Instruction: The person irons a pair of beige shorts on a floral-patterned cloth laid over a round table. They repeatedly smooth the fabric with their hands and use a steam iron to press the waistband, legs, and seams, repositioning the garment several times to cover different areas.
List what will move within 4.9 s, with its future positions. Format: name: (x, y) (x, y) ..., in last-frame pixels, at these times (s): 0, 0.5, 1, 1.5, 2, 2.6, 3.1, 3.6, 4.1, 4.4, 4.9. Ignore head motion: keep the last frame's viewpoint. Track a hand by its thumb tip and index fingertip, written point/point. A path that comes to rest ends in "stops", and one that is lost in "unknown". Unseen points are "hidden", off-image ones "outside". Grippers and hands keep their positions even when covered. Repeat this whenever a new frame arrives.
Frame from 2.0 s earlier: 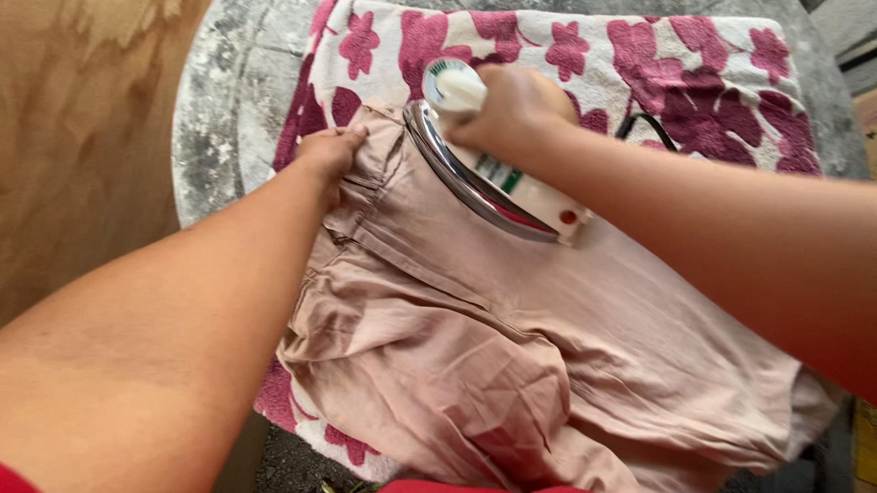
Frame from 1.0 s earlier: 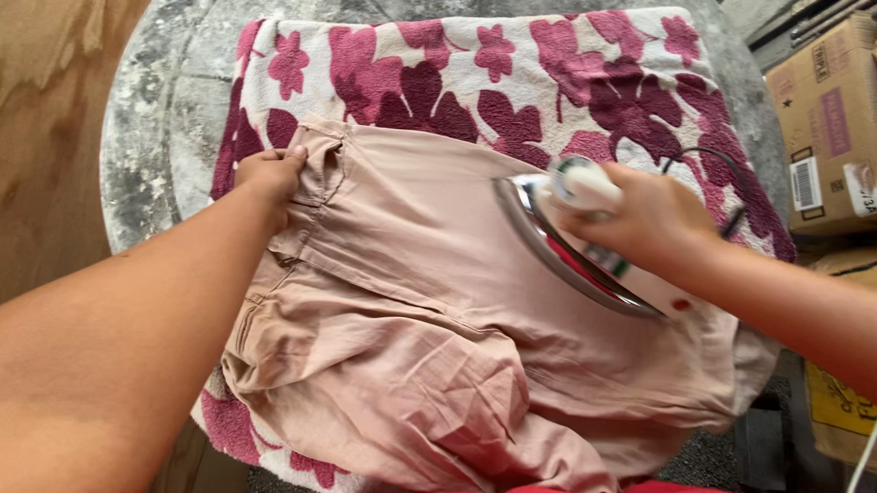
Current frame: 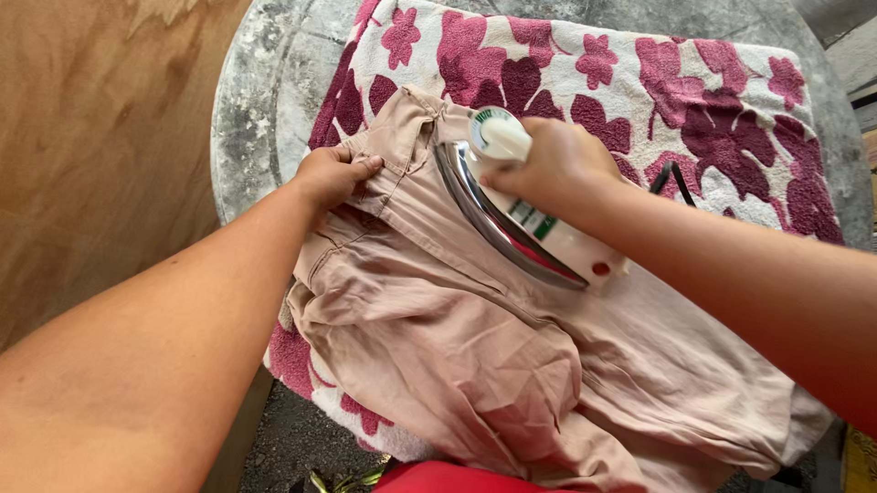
white and chrome clothes iron: (523, 212) (521, 200) (689, 310) (491, 242) (565, 261) (497, 239) (475, 207) (672, 304) (561, 171) (702, 330) (586, 201)
beige pants: (541, 322) (543, 320) (524, 308) (538, 319) (524, 312) (526, 324) (523, 306) (514, 300) (532, 306) (524, 302) (571, 332)
left hand: (378, 160)/(381, 167) (382, 164)/(381, 174) (370, 181)/(338, 187) (347, 178)/(355, 188) (351, 171)/(357, 182) (344, 180)/(349, 193) (352, 169)/(358, 179) (341, 169)/(348, 178) (347, 172)/(352, 179) (343, 170)/(340, 175) (539, 317)/(496, 267)
right hand: (485, 180)/(513, 148) (480, 167)/(512, 142) (648, 279)/(675, 250) (455, 228)/(468, 186) (523, 236)/(546, 194) (454, 212)/(487, 177) (434, 174)/(455, 135) (633, 267)/(664, 238) (527, 134)/(566, 112) (661, 289)/(690, 258) (543, 166)/(577, 132)

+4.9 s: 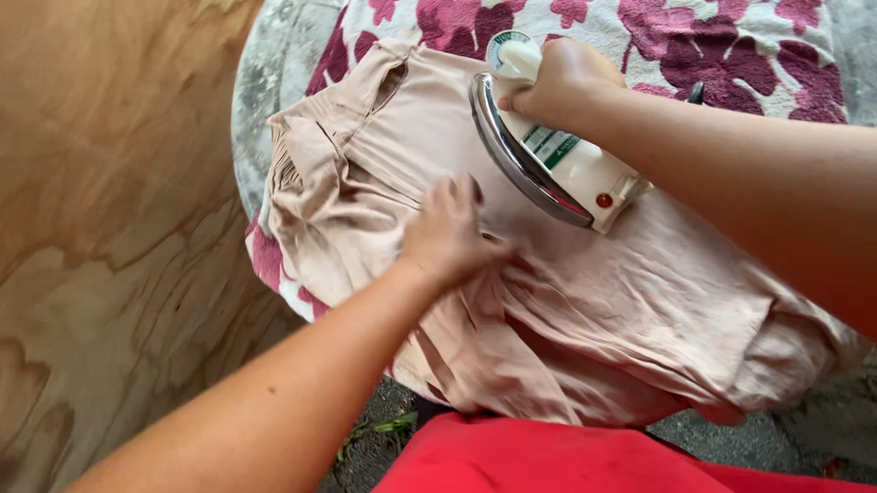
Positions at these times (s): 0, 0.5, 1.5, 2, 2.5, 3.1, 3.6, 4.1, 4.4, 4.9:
white and chrome clothes iron: (551, 144) (625, 234) (569, 301) (576, 301) (571, 300) (530, 236) (721, 307) (644, 202) (745, 272) (607, 151)
beige pants: (534, 267) (503, 265) (470, 266) (467, 256) (457, 258) (470, 270) (486, 259) (499, 261) (488, 252) (487, 258)
left hand: (502, 251)/(465, 204) (415, 294)/(405, 272) (432, 281)/(369, 243) (431, 283)/(368, 244) (430, 281)/(371, 245) (427, 279)/(369, 247) (429, 282)/(373, 248) (426, 283)/(369, 250) (421, 284)/(366, 253) (411, 278)/(359, 249)
right hand: (504, 108)/(540, 80) (567, 202)/(593, 164) (523, 276)/(537, 226) (533, 283)/(546, 237) (520, 282)/(535, 237) (468, 198)/(502, 162) (665, 251)/(695, 219) (592, 157)/(636, 134) (691, 219)/(735, 192) (552, 113)/(595, 81)

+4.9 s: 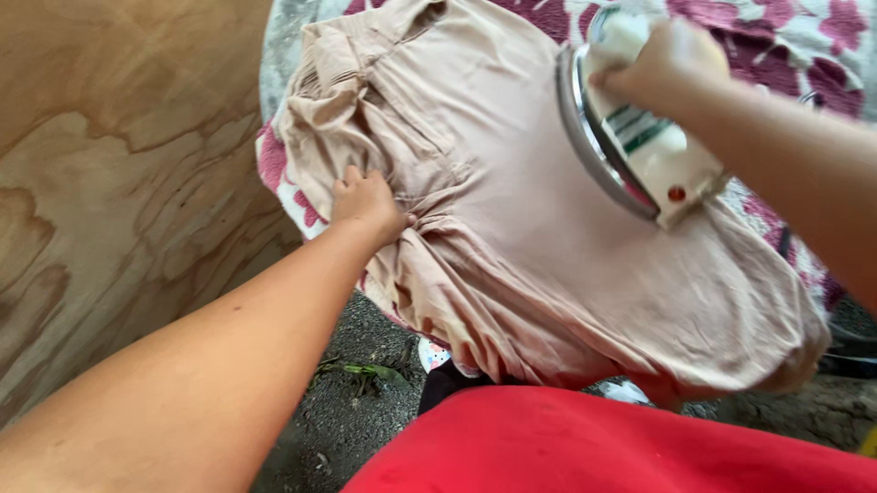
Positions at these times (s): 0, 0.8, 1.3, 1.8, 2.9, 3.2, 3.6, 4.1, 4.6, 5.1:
white and chrome clothes iron: (640, 130) (512, 179) (696, 296) (660, 158) outside stops
beige pants: (493, 219) (471, 229) (480, 210) (502, 229) (502, 237) (509, 225) (515, 102) (514, 125) (509, 166) (488, 175)
left hand: (415, 220)/(371, 181) (411, 214)/(372, 175) (416, 217)/(374, 173) (410, 226)/(374, 186) (419, 33)/outside (434, 37)/(401, 6) outside (476, 159)/(479, 110) (317, 66)/(337, 34) (391, 251)/(437, 218)
right hand: (594, 87)/(645, 65) (472, 138)/(506, 106) (659, 243)/(709, 238) (612, 118)/(654, 95) (794, 159)/(867, 136) (758, 299)/(805, 295) (849, 143)/(865, 141) (765, 239)/(808, 247) outside (755, 294)/(779, 303)

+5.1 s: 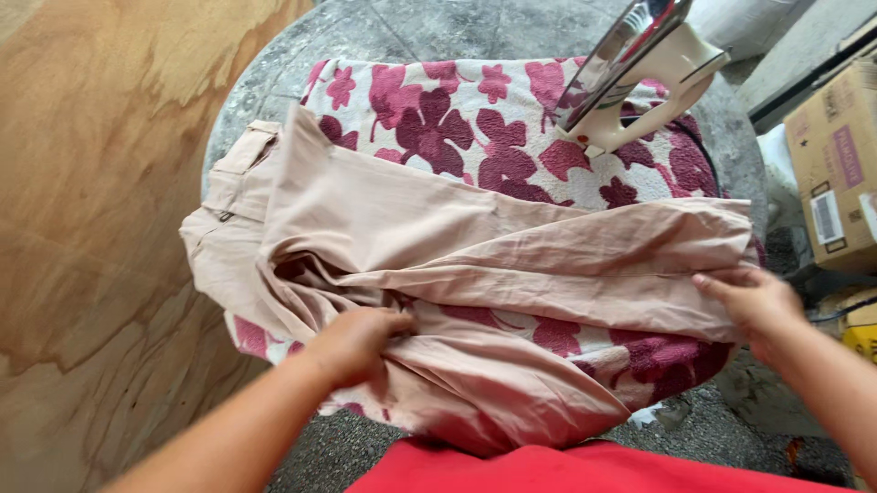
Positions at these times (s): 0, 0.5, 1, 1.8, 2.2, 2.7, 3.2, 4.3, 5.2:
beige pants: (438, 267) (419, 246) (464, 224) (452, 281) (473, 262) (448, 228) (444, 234) (433, 263) (550, 226)
left hand: (379, 376)/(410, 327) (323, 249)/(342, 295) (230, 233)/(258, 220) (389, 198)/(392, 173) (382, 168)/(388, 166) (417, 193)/(395, 184) (382, 243)/(384, 254) (304, 320)/(295, 338) (520, 245)/(489, 189)
right hand: (698, 281)/(721, 279) (755, 191)/(740, 204) (873, 230)/(837, 224) (678, 258)/(681, 238) (745, 216)/(741, 223) (678, 215)/(666, 218) (550, 272)/(524, 294) (782, 287)/(775, 290) (599, 224)/(601, 192)

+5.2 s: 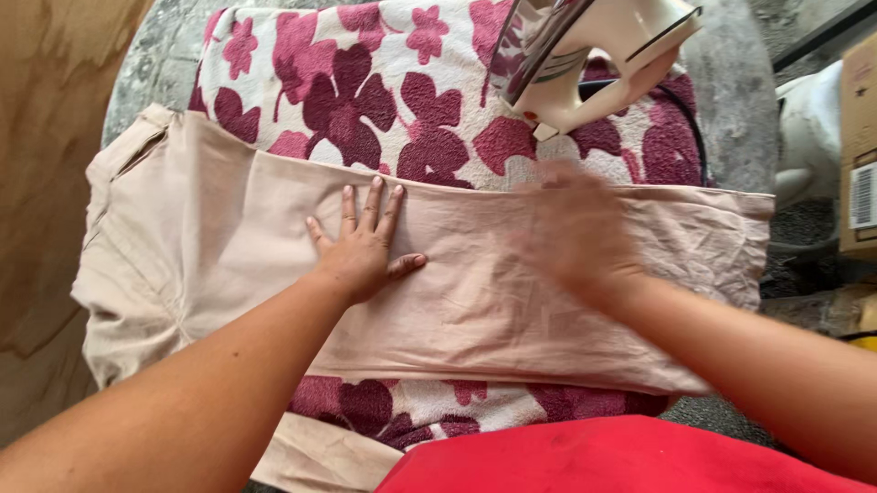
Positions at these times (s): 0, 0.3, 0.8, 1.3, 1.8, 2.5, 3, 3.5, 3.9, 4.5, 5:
white and chrome clothes iron: (592, 58) (592, 58) (585, 26) (452, 309) (315, 340) (323, 345) (557, 347) (354, 340) (603, 294) (416, 152) (474, 285)
beige pants: (391, 288) (391, 288) (391, 288) (299, 294) (248, 285) (258, 284) (289, 310) (299, 278) (304, 291) (279, 316) (233, 346)
left hand: (429, 259)/(401, 186) (443, 261)/(413, 185) (523, 309)/(506, 265) (197, 344)/(211, 358) (198, 348)/(202, 361) (213, 344)/(222, 358) (196, 351)/(205, 362) (207, 338)/(215, 355) (213, 346)/(216, 358) (212, 347)/(214, 369) (249, 386)/(237, 362)
right hand: (521, 239)/(533, 193) (542, 265)/(542, 203) (579, 29)/(586, 2) (378, 344)/(377, 261) (224, 391)/(237, 334) (223, 405)/(241, 345) (462, 375)/(489, 296) (250, 379)/(278, 323) (510, 273)/(564, 244) (321, 136)/(354, 104) (375, 281)/(415, 242)

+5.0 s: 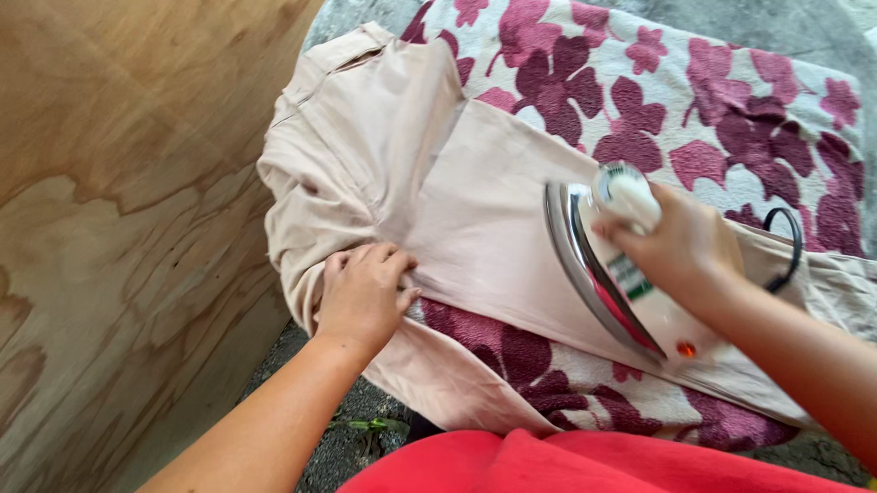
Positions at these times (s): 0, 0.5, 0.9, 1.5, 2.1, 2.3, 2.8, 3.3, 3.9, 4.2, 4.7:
white and chrome clothes iron: (637, 274) (569, 168) (581, 169) (740, 379) (578, 311) (636, 342) (603, 317) (635, 323) (635, 323) (635, 323) (654, 319)
beige pants: (493, 233) (496, 236) (491, 223) (488, 220) (476, 199) (484, 215) (478, 203) (533, 226) (568, 260) (547, 227) (547, 227)
left hand: (416, 293)/(412, 266) (407, 287)/(419, 264) (416, 274)/(422, 262) (398, 243)/(401, 220) (380, 243)/(377, 240) (384, 248)/(380, 240) (385, 229)/(401, 232) (674, 167)/(646, 172) outside outside (520, 104)/(515, 125)
right hand: (597, 229)/(633, 208) (529, 125)/(567, 105) (539, 131)/(579, 111) (726, 364)/(754, 307) (535, 308)/(550, 250) (591, 341)/(606, 288) (575, 312)/(583, 264) (827, 303)/(836, 298) outside (866, 327)/(852, 316) (619, 295)/(633, 246)

